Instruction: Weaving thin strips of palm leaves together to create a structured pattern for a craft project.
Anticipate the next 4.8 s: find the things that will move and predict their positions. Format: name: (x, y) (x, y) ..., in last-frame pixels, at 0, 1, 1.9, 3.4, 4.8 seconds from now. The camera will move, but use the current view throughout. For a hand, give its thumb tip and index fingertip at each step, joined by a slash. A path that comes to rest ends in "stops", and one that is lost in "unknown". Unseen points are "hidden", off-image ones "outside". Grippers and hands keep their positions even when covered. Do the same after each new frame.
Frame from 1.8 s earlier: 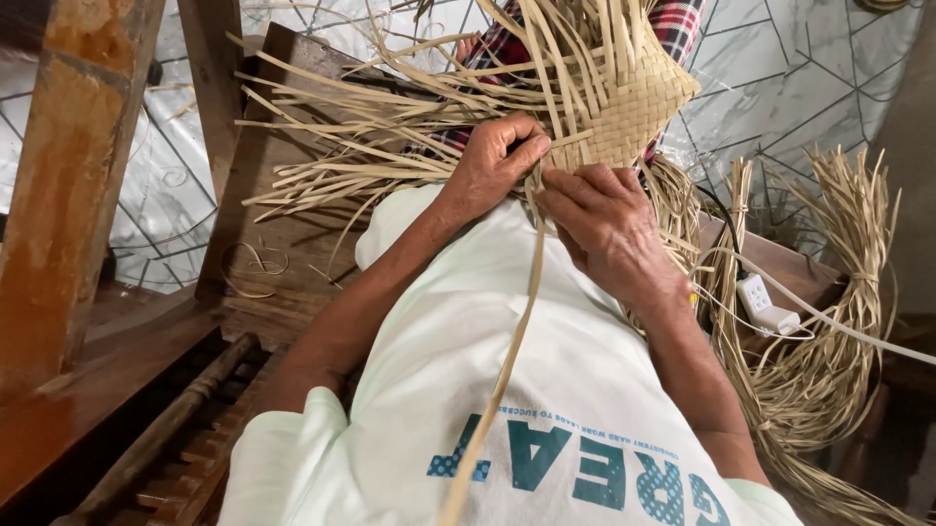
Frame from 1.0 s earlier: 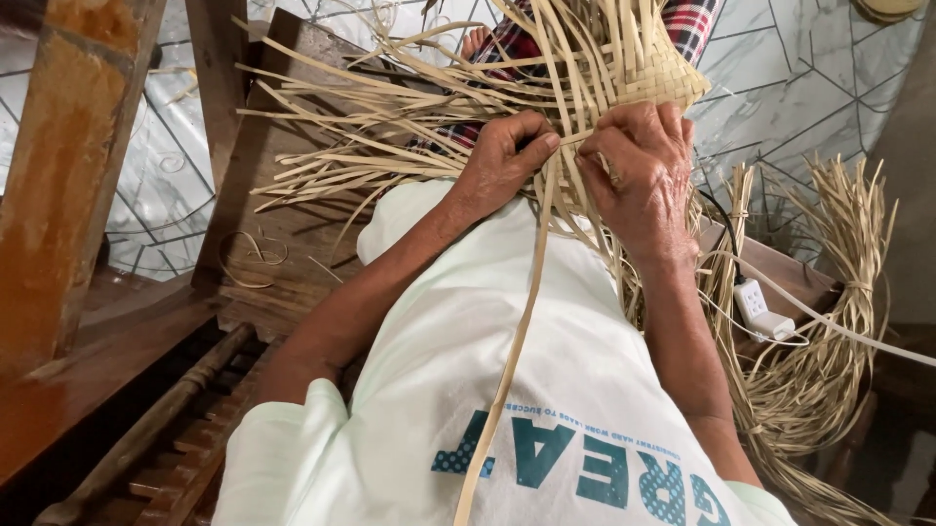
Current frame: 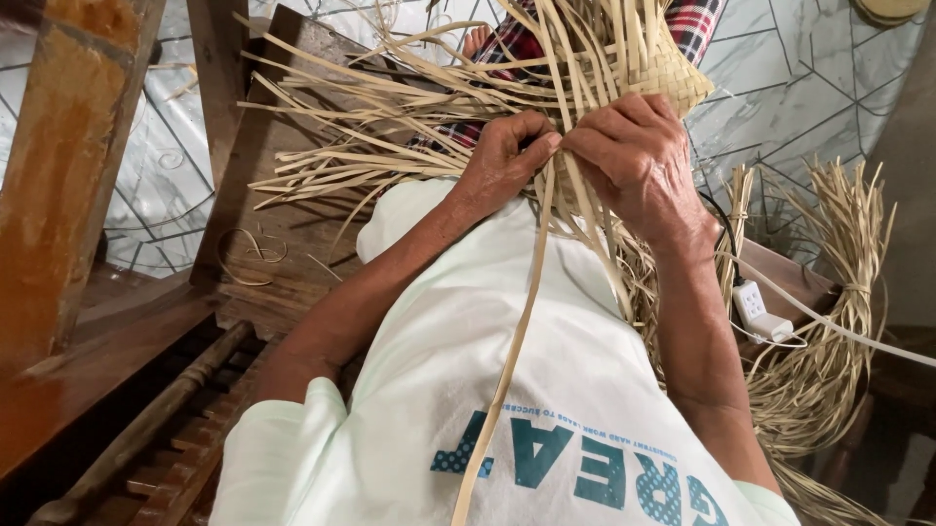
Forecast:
left hand: (557, 144)/(547, 157) (561, 144)/(555, 159) (565, 144)/(570, 135) (560, 134)/(561, 151) (559, 153)/(553, 162)
right hand: (566, 146)/(566, 143) (592, 97)/(582, 88) (556, 109)/(573, 100) (595, 174)/(589, 175) (558, 102)/(566, 111)

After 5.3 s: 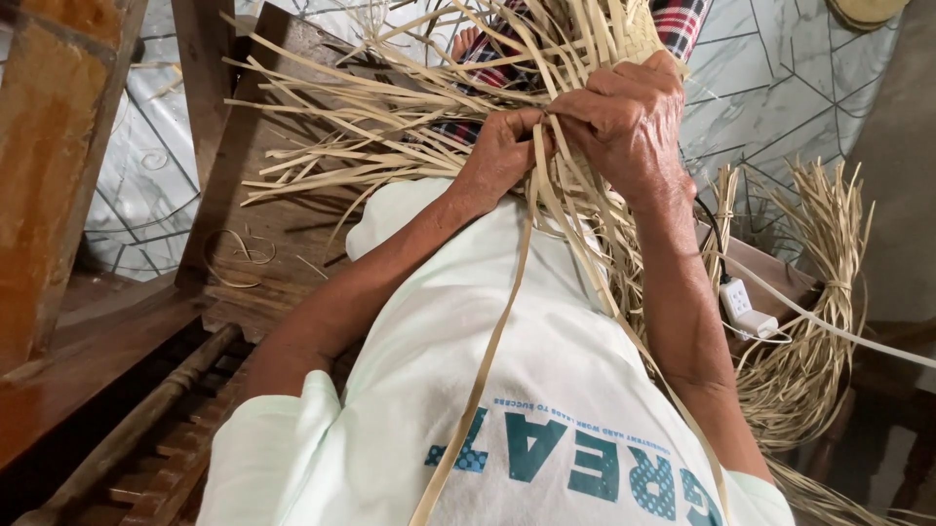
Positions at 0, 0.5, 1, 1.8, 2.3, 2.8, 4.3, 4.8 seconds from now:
left hand: (552, 149)/(557, 153) (562, 142)/(562, 145) (566, 140)/(560, 143) (568, 127)/(556, 149) (565, 126)/(561, 147) (567, 137)/(566, 151) (571, 139)/(572, 139) (576, 146)/(577, 134)
right hand: (550, 107)/(550, 106) (579, 97)/(586, 105) (555, 107)/(569, 104) (556, 192)/(566, 182) (610, 162)/(602, 140) (567, 166)/(573, 160) (558, 91)/(566, 93) (554, 95)/(573, 90)

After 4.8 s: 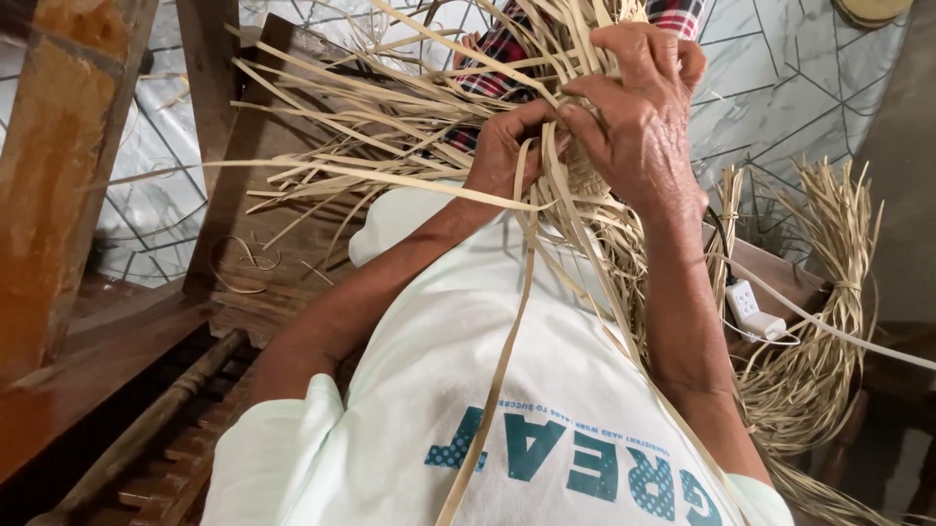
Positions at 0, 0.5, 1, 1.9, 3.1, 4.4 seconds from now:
partly woven palm leaf mat with loose strips: (594, 94) (601, 96) (607, 102) (615, 114) (618, 110) (603, 106)
left hand: (570, 148)/(571, 136) (570, 138)/(564, 141) (576, 134)/(559, 142) outside/(487, 3) (588, 125)/(584, 127) (580, 125)/(573, 126)
right hand: (546, 98)/(565, 93) (572, 168)/(572, 168) (559, 194)/(557, 159) (563, 243)/(550, 246) (553, 248)/(552, 243) (813, 398)/(787, 363)

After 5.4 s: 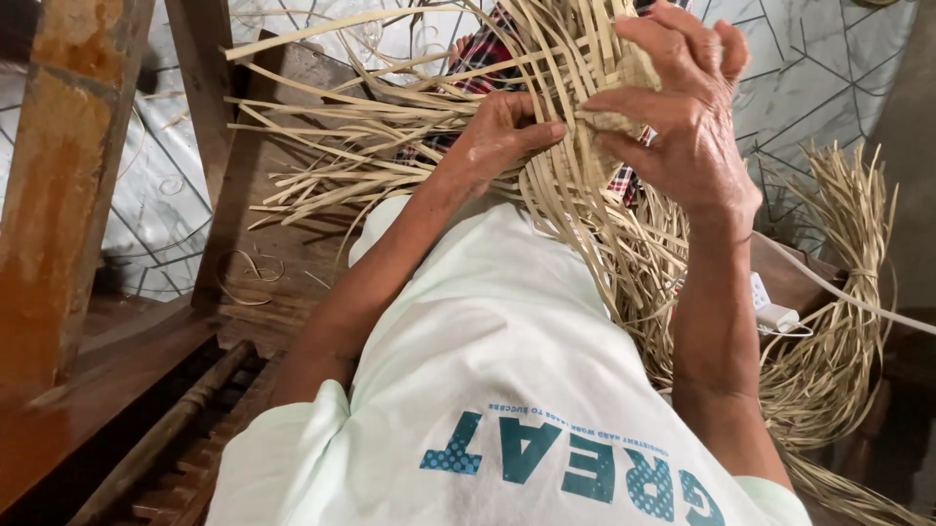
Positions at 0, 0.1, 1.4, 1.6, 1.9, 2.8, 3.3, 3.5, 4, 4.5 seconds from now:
left hand: (562, 138)/(554, 138) (562, 137)/(558, 135) (570, 150)/(546, 143) (571, 155)/(561, 151) (571, 160)/(570, 147) (556, 136)/(541, 140) (560, 125)/(549, 137) (562, 145)/(557, 134) (567, 145)/(560, 133) (577, 153)/(562, 141)
right hand: (585, 144)/(585, 107) (579, 154)/(581, 116) (569, 113)/(577, 90) (564, 109)/(573, 92) (559, 98)/(567, 95) (563, 99)/(579, 103) (606, 172)/(588, 166) (598, 126)/(579, 126) (564, 102)/(565, 94) (556, 125)/(569, 110)

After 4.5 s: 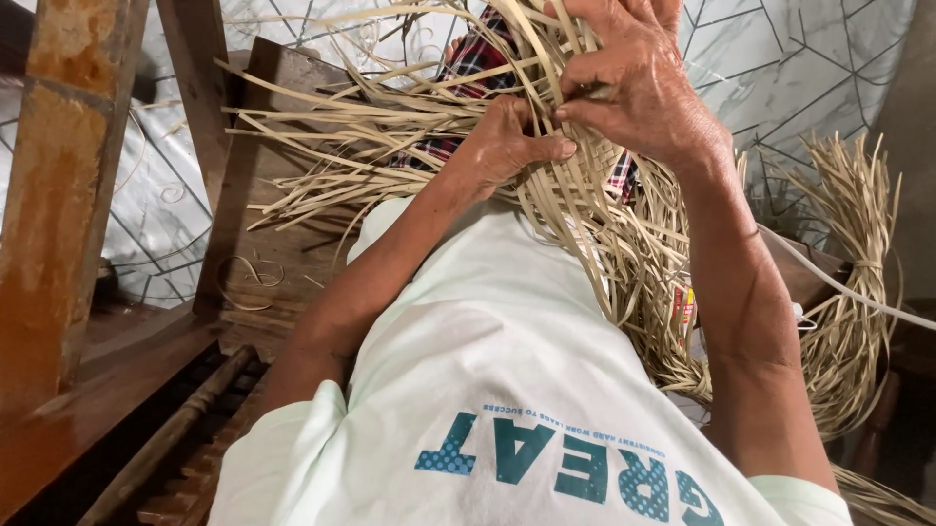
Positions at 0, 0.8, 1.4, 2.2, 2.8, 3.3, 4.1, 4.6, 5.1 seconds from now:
partly woven palm leaf mat with loose strips: (584, 105) (584, 102) (591, 97) (588, 94) (580, 100) (579, 102) (583, 106) (598, 97) (603, 99)
left hand: (571, 151)/(556, 140) (559, 127)/(543, 139) (553, 96)/(541, 116) (544, 131)/(530, 147) (543, 127)/(526, 147) (566, 154)/(562, 141) (574, 164)/(573, 154) (558, 152)/(552, 147) (562, 121)/(539, 147)
right hand: (548, 124)/(561, 109) (566, 63)/(565, 60) (577, 156)/(573, 145) (587, 163)/(558, 129) (563, 106)/(574, 95) (550, 109)/(555, 104) (548, 109)/(551, 106) (568, 140)/(571, 141) (577, 183)/(582, 175)

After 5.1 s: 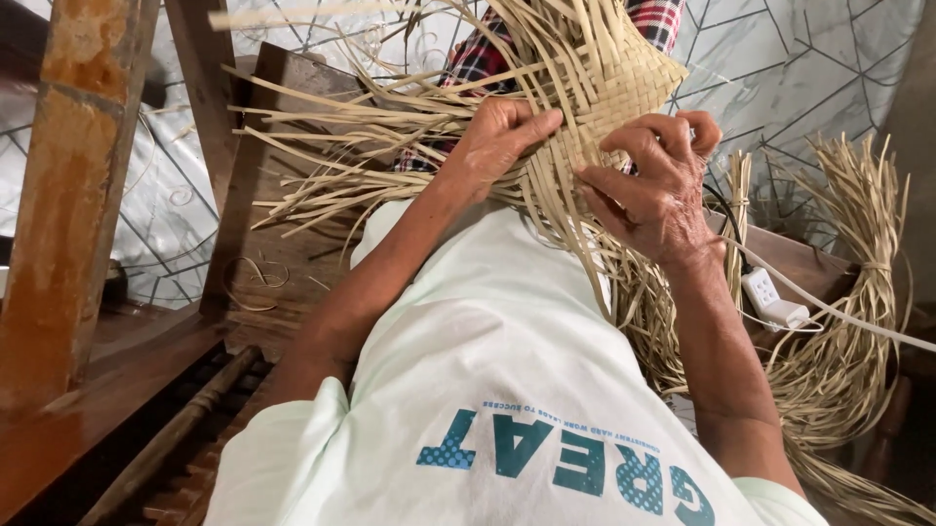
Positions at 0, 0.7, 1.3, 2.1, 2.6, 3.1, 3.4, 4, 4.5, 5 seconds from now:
partly woven palm leaf mat with loose strips: (597, 99) (587, 99) (583, 101) (579, 104) (578, 103) (580, 98) (584, 95) (585, 96) (581, 94) (577, 100)
left hand: (557, 121)/(534, 148) (553, 149)/(538, 152) (550, 153)/(542, 150) (563, 171)/(538, 158) (562, 172)/(559, 159) (536, 144)/(537, 146) (540, 140)/(537, 149) (540, 145)/(535, 139) (542, 147)/(536, 140) (561, 165)/(557, 155)
right hand: (572, 182)/(577, 175) (563, 107)/(553, 99) (545, 128)/(554, 122) (536, 121)/(546, 118) (538, 104)/(544, 104) (550, 102)/(548, 102) (553, 130)/(552, 127) (574, 152)/(558, 136) (546, 120)/(554, 117) (536, 116)/(546, 106)

